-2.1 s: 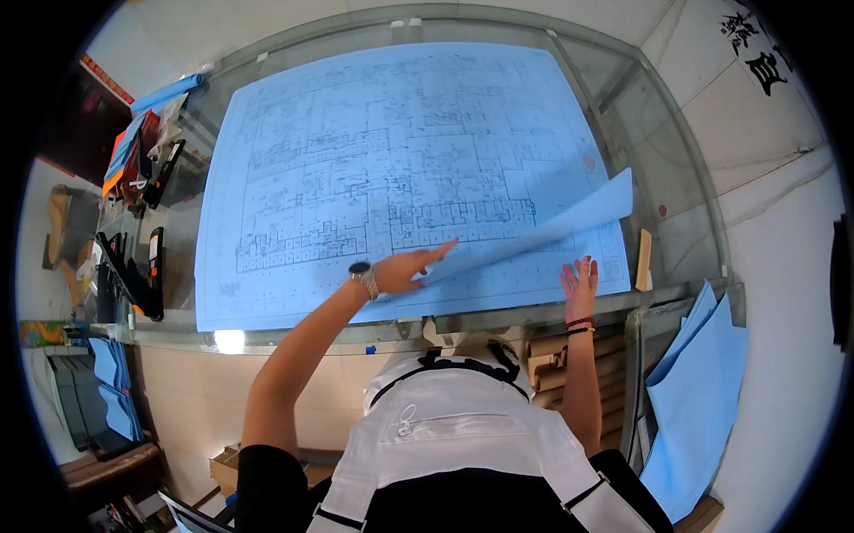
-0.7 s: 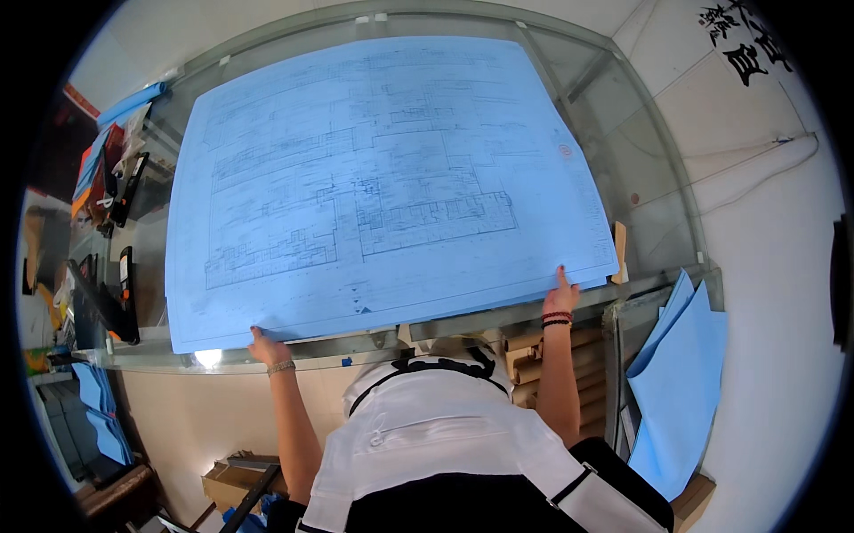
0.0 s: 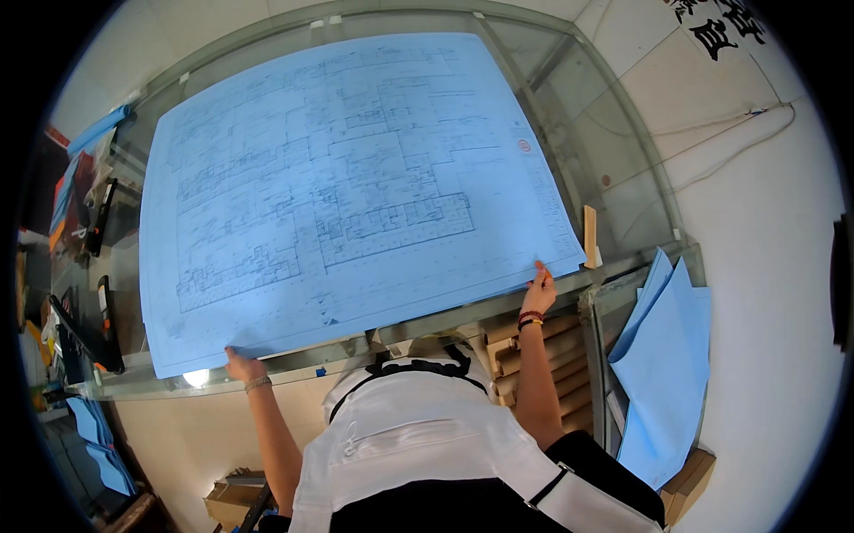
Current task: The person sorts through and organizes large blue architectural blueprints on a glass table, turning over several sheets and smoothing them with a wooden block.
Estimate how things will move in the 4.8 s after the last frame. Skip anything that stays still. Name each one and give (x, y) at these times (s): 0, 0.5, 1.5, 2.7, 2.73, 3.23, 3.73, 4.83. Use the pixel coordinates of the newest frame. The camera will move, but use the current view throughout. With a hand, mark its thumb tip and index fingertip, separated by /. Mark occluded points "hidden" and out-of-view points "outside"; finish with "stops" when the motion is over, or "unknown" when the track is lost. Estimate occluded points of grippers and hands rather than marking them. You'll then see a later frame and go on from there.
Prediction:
large blue floor-plan blueprint sheet: (344, 187) (353, 187) (299, 195) (296, 203) (304, 195) (304, 195) (288, 206) (316, 186)
left hand: (225, 344)/(230, 345) (225, 344)/(229, 342) (203, 372)/(198, 382) (192, 381)/(201, 384) (193, 377)/(200, 379) (194, 372)/(199, 372) (191, 376)/(184, 378) (197, 357)/(201, 351)
right hand: (543, 268)/(538, 263) (544, 268)/(537, 265) (563, 242)/(556, 249) (568, 240)/(560, 244) (571, 240)/(564, 245) (577, 241)/(569, 245) (567, 240)/(556, 245) (552, 232)/(552, 233)

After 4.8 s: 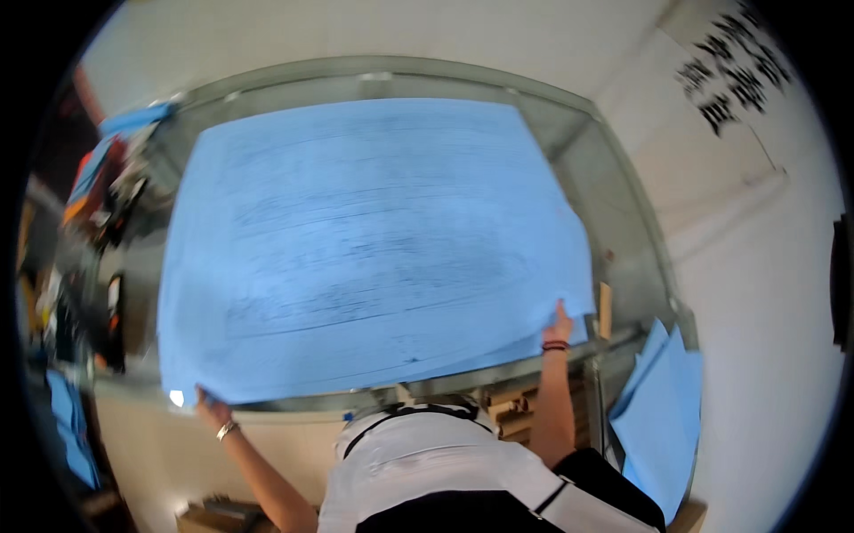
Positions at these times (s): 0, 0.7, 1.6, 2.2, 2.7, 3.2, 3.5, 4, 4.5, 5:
large blue floor-plan blueprint sheet: (374, 240) (410, 244) (400, 232) (432, 237) (435, 239) (435, 238) (415, 237) (392, 238) (400, 239) (421, 234)
left hand: (216, 371)/(221, 366) (201, 375)/(205, 376) (223, 363)/(224, 363) (311, 327)/(308, 326) (312, 321)/(291, 311) (307, 317)/(294, 312) (282, 305)/(269, 298) (244, 303)/(234, 295) (280, 290)/(251, 278) (432, 329)/(421, 291)
right hand: (575, 313)/(574, 313) (565, 321)/(559, 332) (538, 279)/(543, 266) (399, 338)/(383, 322) (399, 368)/(383, 350) (393, 368)/(379, 350) (399, 343)/(396, 313) (477, 330)/(471, 306) (484, 331)/(476, 312) (552, 295)/(553, 288)

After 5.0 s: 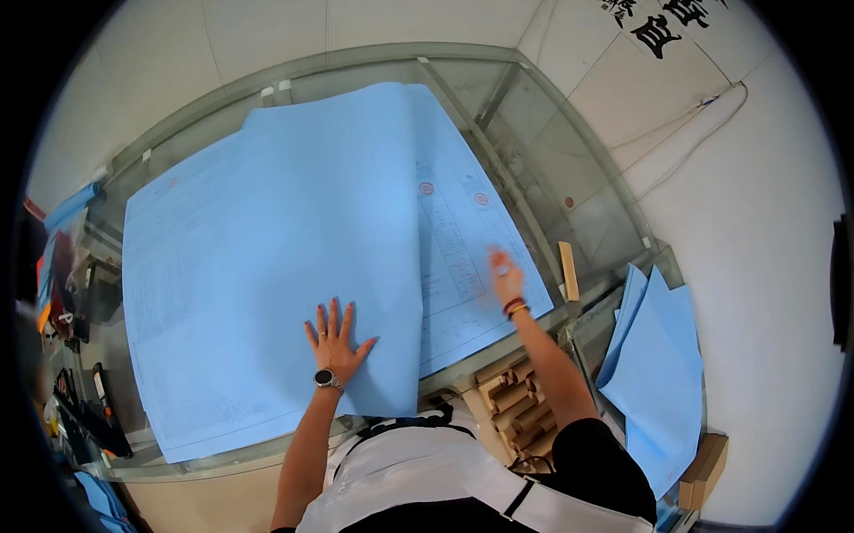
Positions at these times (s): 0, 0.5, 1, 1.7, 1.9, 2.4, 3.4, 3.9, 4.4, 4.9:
large blue floor-plan blueprint sheet: (334, 240) (334, 240) (334, 240) (334, 240) (334, 240) (334, 240) (339, 245) (317, 252) (302, 274) (298, 278)
wooden block: (568, 270) (563, 269) (392, 312) (414, 133) (419, 114) (406, 159) (556, 260) (561, 267) stops
right hand: (488, 266)/(489, 258) (562, 281)/(576, 278) (421, 324)/(421, 311) (431, 146)/(439, 143) (430, 127)/(433, 115) (423, 175)/(424, 174) (549, 272)/(561, 262) (501, 275)/(501, 248) (461, 304)/(460, 282) (471, 304)/(472, 281)

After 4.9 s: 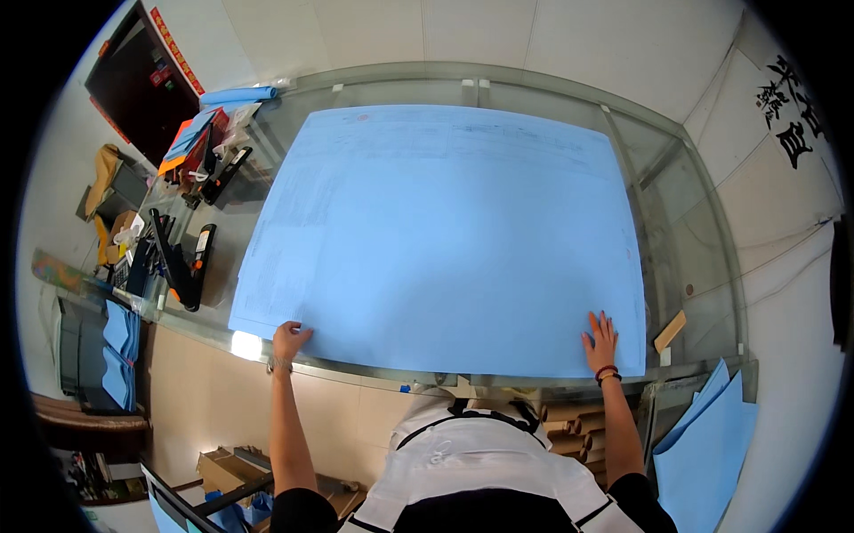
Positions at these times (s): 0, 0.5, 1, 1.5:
large blue floor-plan blueprint sheet: (447, 247) (466, 252) (443, 273) (442, 279)
left hand: (310, 331)/(297, 326) (312, 295)/(314, 289) (346, 357)/(355, 350) (358, 366)/(381, 356)
right hand: (585, 333)/(594, 313) (655, 333)/(675, 329) (663, 325)/(677, 324) (668, 323)/(675, 323)

